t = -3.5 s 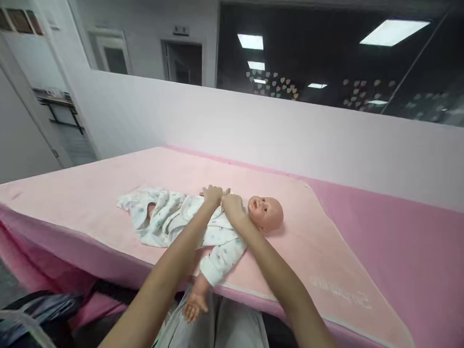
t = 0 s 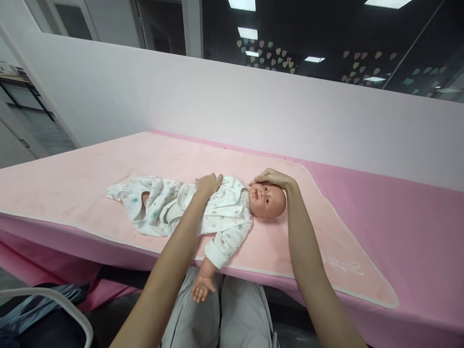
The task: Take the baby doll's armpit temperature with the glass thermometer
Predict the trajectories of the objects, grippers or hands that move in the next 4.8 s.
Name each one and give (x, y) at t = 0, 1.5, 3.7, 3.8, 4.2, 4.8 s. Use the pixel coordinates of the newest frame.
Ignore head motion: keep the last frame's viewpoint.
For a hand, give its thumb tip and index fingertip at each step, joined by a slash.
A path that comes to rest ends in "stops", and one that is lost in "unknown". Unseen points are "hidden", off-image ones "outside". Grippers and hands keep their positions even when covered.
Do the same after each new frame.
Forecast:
left hand: (221, 176)/(216, 181) (221, 176)/(216, 182) (221, 176)/(216, 182) (221, 176)/(216, 182) (220, 176)/(215, 181) (239, 196)/(240, 189)

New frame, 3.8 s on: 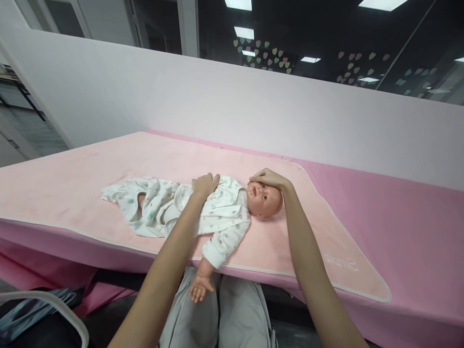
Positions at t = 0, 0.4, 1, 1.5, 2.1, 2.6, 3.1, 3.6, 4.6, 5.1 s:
glass thermometer with blue end: hidden hidden hidden hidden (244, 174) (227, 165) (224, 162) (221, 165) (226, 164) (260, 192)
left hand: (218, 176)/(213, 181) (217, 176)/(212, 181) (236, 195)/(237, 189) (226, 177)/(225, 179) (226, 175)/(230, 179) (212, 168)/(209, 167) (205, 163)/(205, 163) (201, 161)/(205, 163) (207, 162)/(209, 171) (235, 185)/(235, 187)

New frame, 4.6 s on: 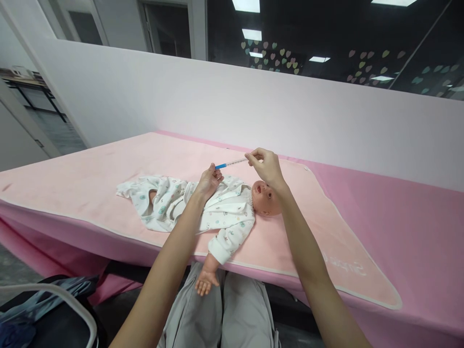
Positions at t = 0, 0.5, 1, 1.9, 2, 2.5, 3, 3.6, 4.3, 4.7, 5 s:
glass thermometer with blue end: (232, 163) (265, 190) (264, 232) hidden hidden hidden hidden hidden hidden hidden hidden
left hand: (214, 161)/(216, 170) (241, 184)/(240, 186) (241, 192)/(242, 190) (239, 188)/(241, 185) (239, 187)/(241, 185) (240, 192)/(242, 190) (240, 192)/(243, 188) (239, 191)/(243, 187) (237, 199)/(243, 190) stops
right hand: (247, 154)/(249, 161) (278, 187)/(281, 192) (271, 240)/(272, 247) (238, 194)/(236, 197) (238, 193)/(236, 197) (241, 195)/(239, 194) (241, 195)/(237, 195) (241, 197)/(234, 192) (240, 196)/(236, 193) (241, 196)/(237, 190) (241, 197)/(237, 188)

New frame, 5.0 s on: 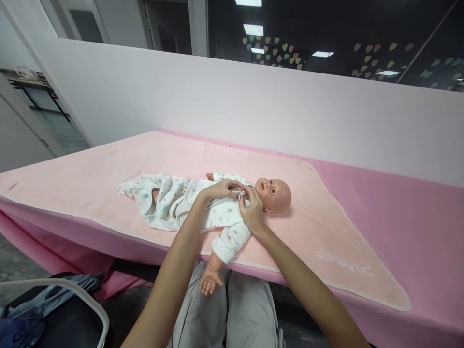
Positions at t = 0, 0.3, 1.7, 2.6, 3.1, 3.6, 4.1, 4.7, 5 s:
left hand: (239, 198)/(245, 192) (240, 199)/(247, 190) (239, 196)/(247, 188) (242, 192)/(246, 187) (242, 190)/(246, 189) (220, 196)/(223, 190) (222, 200)/(226, 197) (217, 202)/(224, 197) (218, 202)/(225, 196)
right hand: (244, 196)/(240, 187) (244, 196)/(240, 188) (248, 195)/(240, 190) (245, 197)/(238, 191) (244, 196)/(239, 190) (225, 200)/(221, 195) (229, 198)/(226, 199) stops

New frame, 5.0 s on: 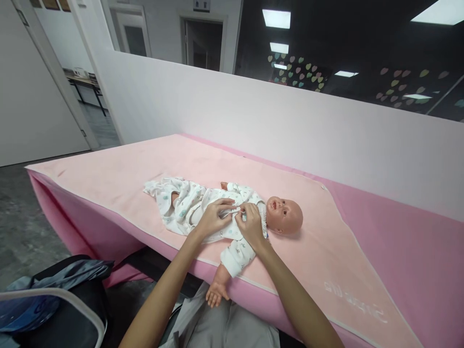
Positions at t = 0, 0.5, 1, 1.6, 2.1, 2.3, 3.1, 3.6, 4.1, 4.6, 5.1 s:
glass thermometer with blue end: hidden hidden hidden hidden (272, 249) (272, 249) (272, 249) (272, 249) (272, 249) (281, 254) (289, 253)
left hand: (231, 213)/(239, 209) (230, 211)/(236, 212) (229, 210)/(235, 209) (226, 216)/(230, 209) (217, 218)/(221, 212) (217, 216)/(220, 212) (215, 214)/(218, 213) (217, 214)/(220, 213) (218, 217)/(219, 212) (214, 214)/(217, 212) (212, 214)/(216, 213)
right hand: (241, 212)/(239, 213) (240, 210)/(238, 212) (235, 214)/(236, 208) (231, 216)/(229, 210) (222, 215)/(221, 216) (223, 214)/(222, 216) (222, 211)/(220, 212) (222, 211)/(221, 213) (245, 223)/(240, 216) (294, 263)/(288, 262) (298, 248)/(294, 249)

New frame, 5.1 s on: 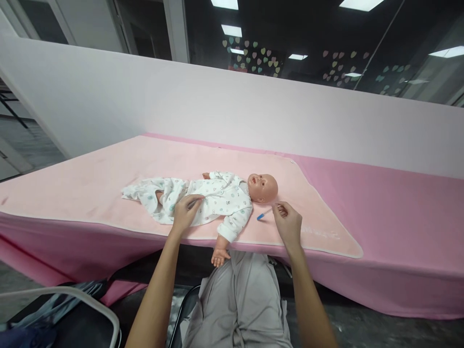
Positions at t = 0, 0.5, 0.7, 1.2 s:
glass thermometer with blue end: (269, 211) (277, 217) (279, 205) (306, 203)
right hand: (274, 205)/(273, 208) (272, 209)/(268, 220) (297, 186)/(282, 208) (303, 183)/(281, 205)

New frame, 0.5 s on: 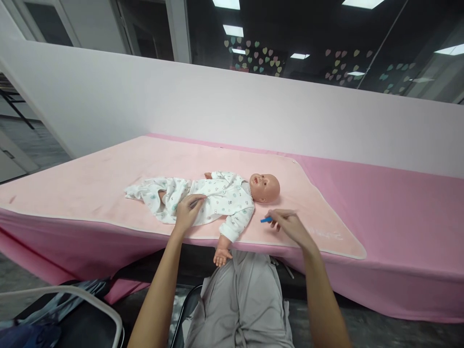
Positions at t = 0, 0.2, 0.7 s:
glass thermometer with blue end: (279, 217) (281, 205) (309, 202)
right hand: (274, 208)/(270, 219) (300, 186)/(284, 207) (306, 183)/(284, 205)

